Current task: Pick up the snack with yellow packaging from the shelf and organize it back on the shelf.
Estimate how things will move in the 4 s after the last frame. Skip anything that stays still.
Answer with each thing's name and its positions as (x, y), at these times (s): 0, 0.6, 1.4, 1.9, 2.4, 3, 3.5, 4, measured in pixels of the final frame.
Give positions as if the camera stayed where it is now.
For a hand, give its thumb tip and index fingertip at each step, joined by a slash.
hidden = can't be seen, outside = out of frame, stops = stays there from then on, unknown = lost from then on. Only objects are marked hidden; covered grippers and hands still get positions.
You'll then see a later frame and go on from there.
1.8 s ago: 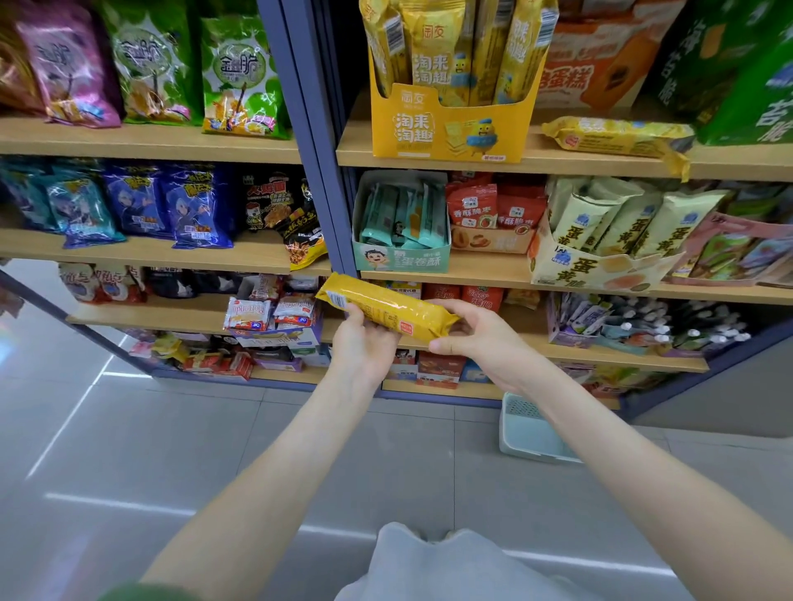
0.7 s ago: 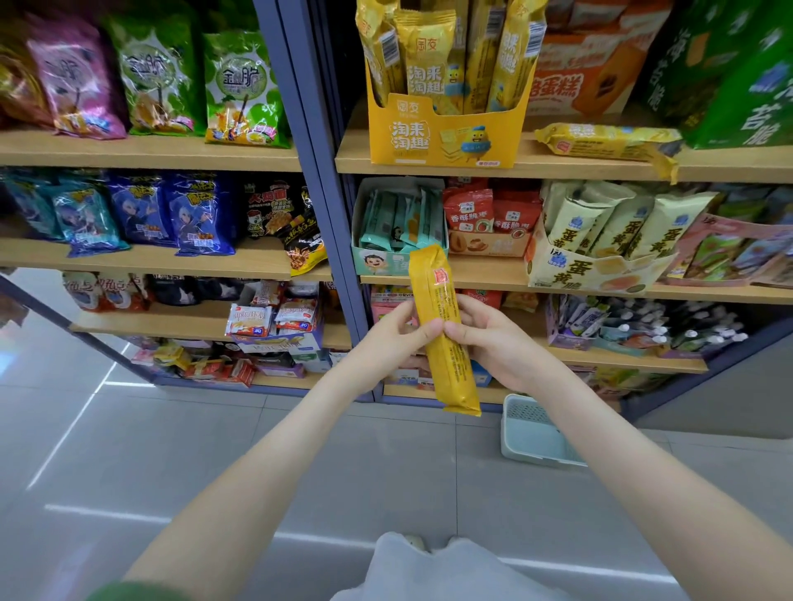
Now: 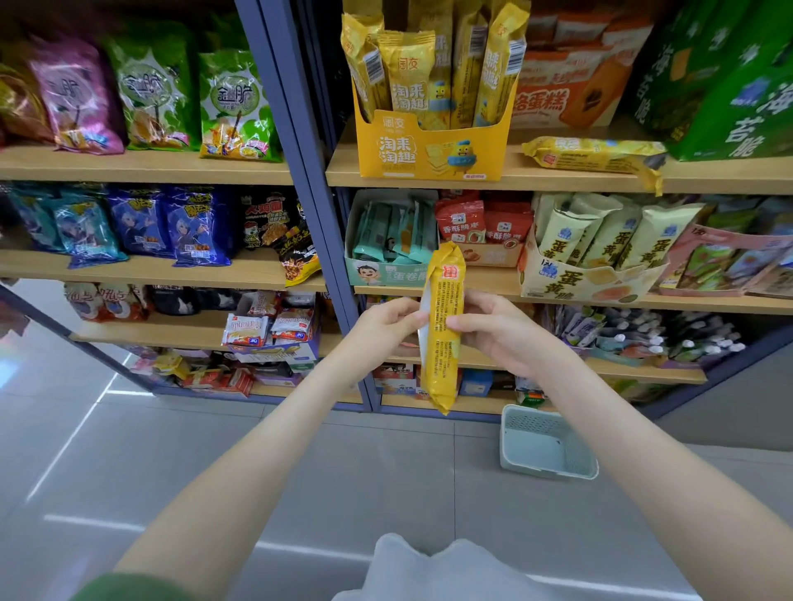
yellow snack pack: (442, 327) (547, 53) (435, 72) (429, 87) (423, 83) (423, 91) (425, 95) (430, 92)
left hand: (427, 310)/(436, 314) (395, 124)/(394, 84) (435, 78)/(420, 4) (416, 78)/(412, 49) (417, 74)/(403, 52) (413, 76)/(409, 47) (413, 75)/(409, 41) (416, 68)/(412, 37)
right hand: (442, 322)/(429, 300) (514, 73)/(574, 35) (440, 115)/(448, 13) (461, 85)/(449, 15) (448, 87)/(439, 13) (429, 78)/(421, 22) (438, 70)/(412, 34) (458, 29)/outside

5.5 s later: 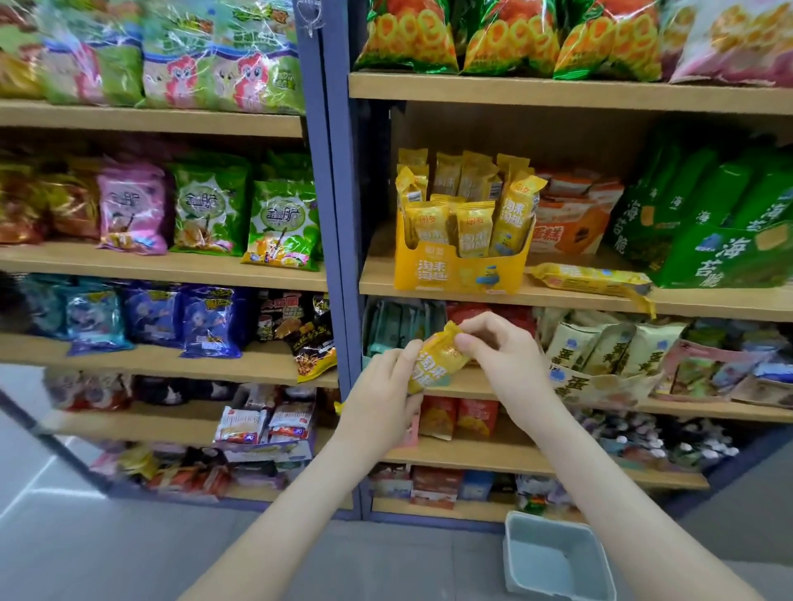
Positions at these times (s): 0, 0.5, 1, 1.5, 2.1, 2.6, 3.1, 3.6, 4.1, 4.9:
yellow snack pack: (428, 366) (425, 403) (430, 421) (422, 421) (436, 424) (435, 433) (396, 359) (397, 360) (419, 358) (612, 152)
left hand: (416, 401)/(419, 342) (440, 401)/(434, 366) (441, 390)/(455, 378) (433, 393)/(446, 380) (458, 403)/(443, 387) (451, 402)/(461, 400) (376, 338)/(389, 335) (376, 347)/(395, 348) (415, 339)/(410, 341) (458, 219)/(454, 180)
right hand: (457, 336)/(453, 338) (458, 354)/(447, 342) (478, 364)/(460, 363) (466, 357)/(462, 363) (478, 356)/(478, 363) (476, 370)/(462, 358) (430, 418)/(419, 383) (446, 401)/(430, 371) (462, 392)/(450, 354) (600, 175)/(631, 145)

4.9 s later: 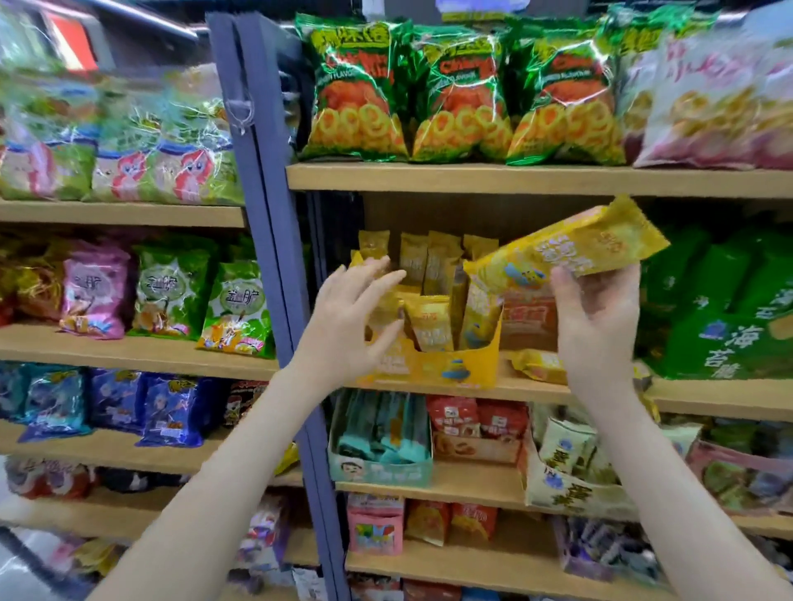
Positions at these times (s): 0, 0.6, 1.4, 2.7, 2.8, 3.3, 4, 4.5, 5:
yellow snack pack: (564, 248) (433, 285) (434, 272) (430, 290) (430, 291) (430, 292) (429, 287) stops
yellow snack pack: hidden hidden hidden hidden hidden (443, 279) (449, 262) (328, 512) (375, 566)
left hand: (402, 315)/(399, 270) (415, 308)/(398, 279) (403, 307)/(383, 285) (436, 326)/(420, 282) (435, 326)/(419, 283) (435, 326)/(421, 285) (453, 262)/(422, 226) (336, 517)/(326, 478) outside/(368, 552)
right hand: (555, 271)/(583, 241) (444, 295)/(440, 262) (421, 311)/(433, 265) (449, 286)/(438, 270) (452, 289)/(436, 272) (463, 287)/(443, 281) (475, 278)/(472, 266) (353, 514)/(339, 508) (420, 515)/(399, 497)

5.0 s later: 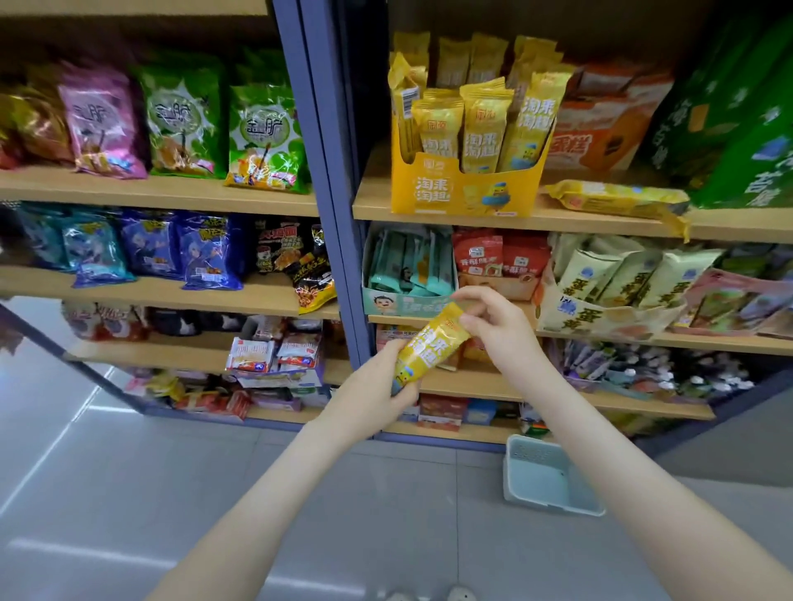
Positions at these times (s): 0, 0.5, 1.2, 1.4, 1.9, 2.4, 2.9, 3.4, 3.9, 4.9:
yellow snack pack: (428, 349) (415, 388) (374, 335) (384, 337) (403, 351) (391, 334) (410, 329) (455, 339) (463, 298) outside
left hand: (420, 377)/(419, 342) (428, 369)/(443, 364) (358, 323)/(381, 322) (366, 330)/(388, 330) (394, 345)/(400, 346) (410, 330)/(415, 324) (405, 325)/(420, 322) (447, 344)/(460, 332) (479, 292)/(450, 279) (486, 96)/(470, 75)
right hand: (465, 312)/(449, 297) (467, 324)/(453, 322) (416, 380)/(408, 347) (424, 383)/(419, 350) (436, 356)/(454, 298) (462, 363)/(456, 345) (470, 366)/(443, 345) (461, 356)/(441, 333) (465, 328)/(465, 284) (595, 16)/outside

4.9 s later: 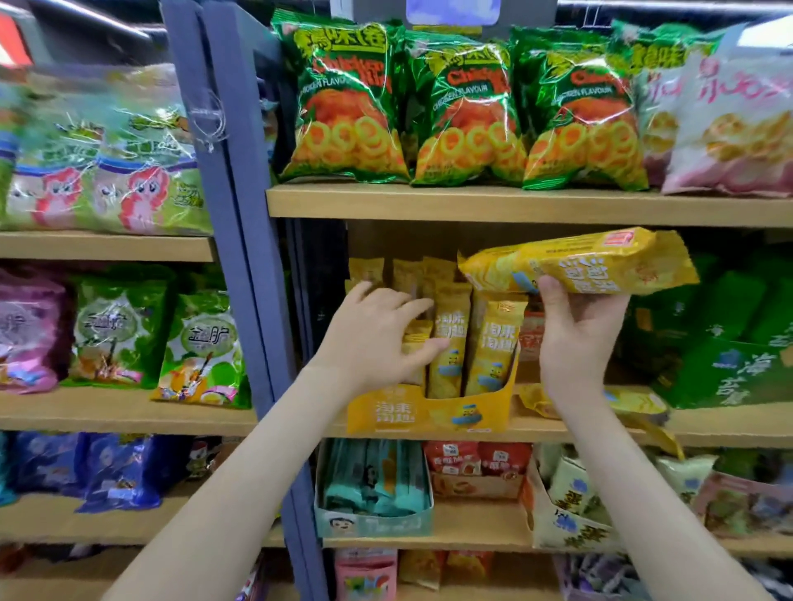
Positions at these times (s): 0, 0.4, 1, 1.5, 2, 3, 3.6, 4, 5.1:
yellow snack pack: (576, 264) (463, 329) (441, 335) (430, 361) (435, 362) (448, 359) (447, 365) (438, 376) (434, 372)
left hand: (444, 335)/(425, 302) (420, 319)/(393, 313) (431, 336)/(398, 306) (411, 355)/(403, 298) (440, 356)/(432, 319) (451, 354)/(412, 302) (463, 343)/(434, 305) (452, 358)/(427, 317) (449, 353)/(428, 316)
right hand: (542, 276)/(582, 250) (458, 345)/(494, 264) (426, 347)/(434, 280) (419, 386)/(416, 316) (455, 310)/(441, 261) (435, 347)/(434, 293) (479, 331)/(458, 273) (452, 310)/(439, 255) (466, 292)/(442, 261)

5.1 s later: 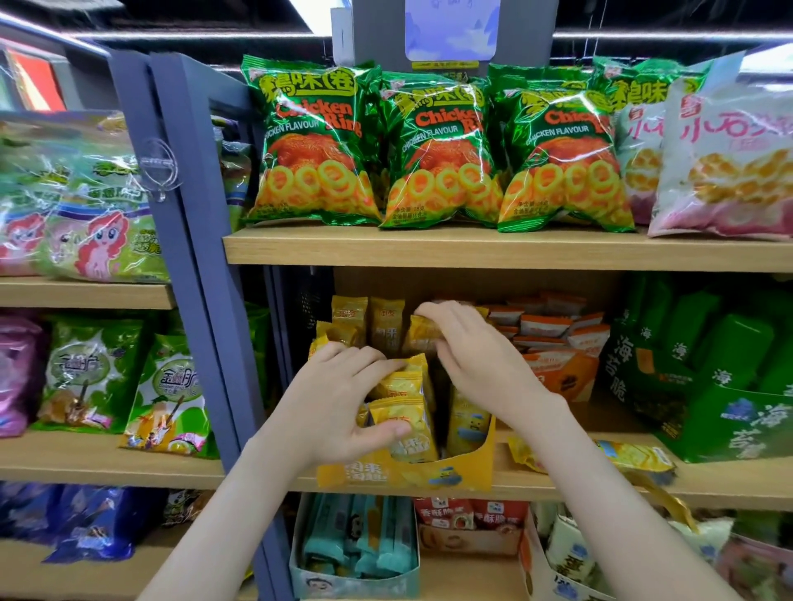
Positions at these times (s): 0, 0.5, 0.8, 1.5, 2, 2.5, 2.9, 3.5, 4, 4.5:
yellow snack pack: (425, 335) (463, 344) (479, 474) outside outside outside outside outside outside outside
left hand: (416, 412)/(401, 364) (423, 399)/(408, 351) (420, 490)/(368, 401) outside outside outside outside outside outside outside
right hand: (443, 338)/(416, 305) (505, 374)/(506, 339) (565, 501)/(624, 467) outside outside outside outside outside outside outside

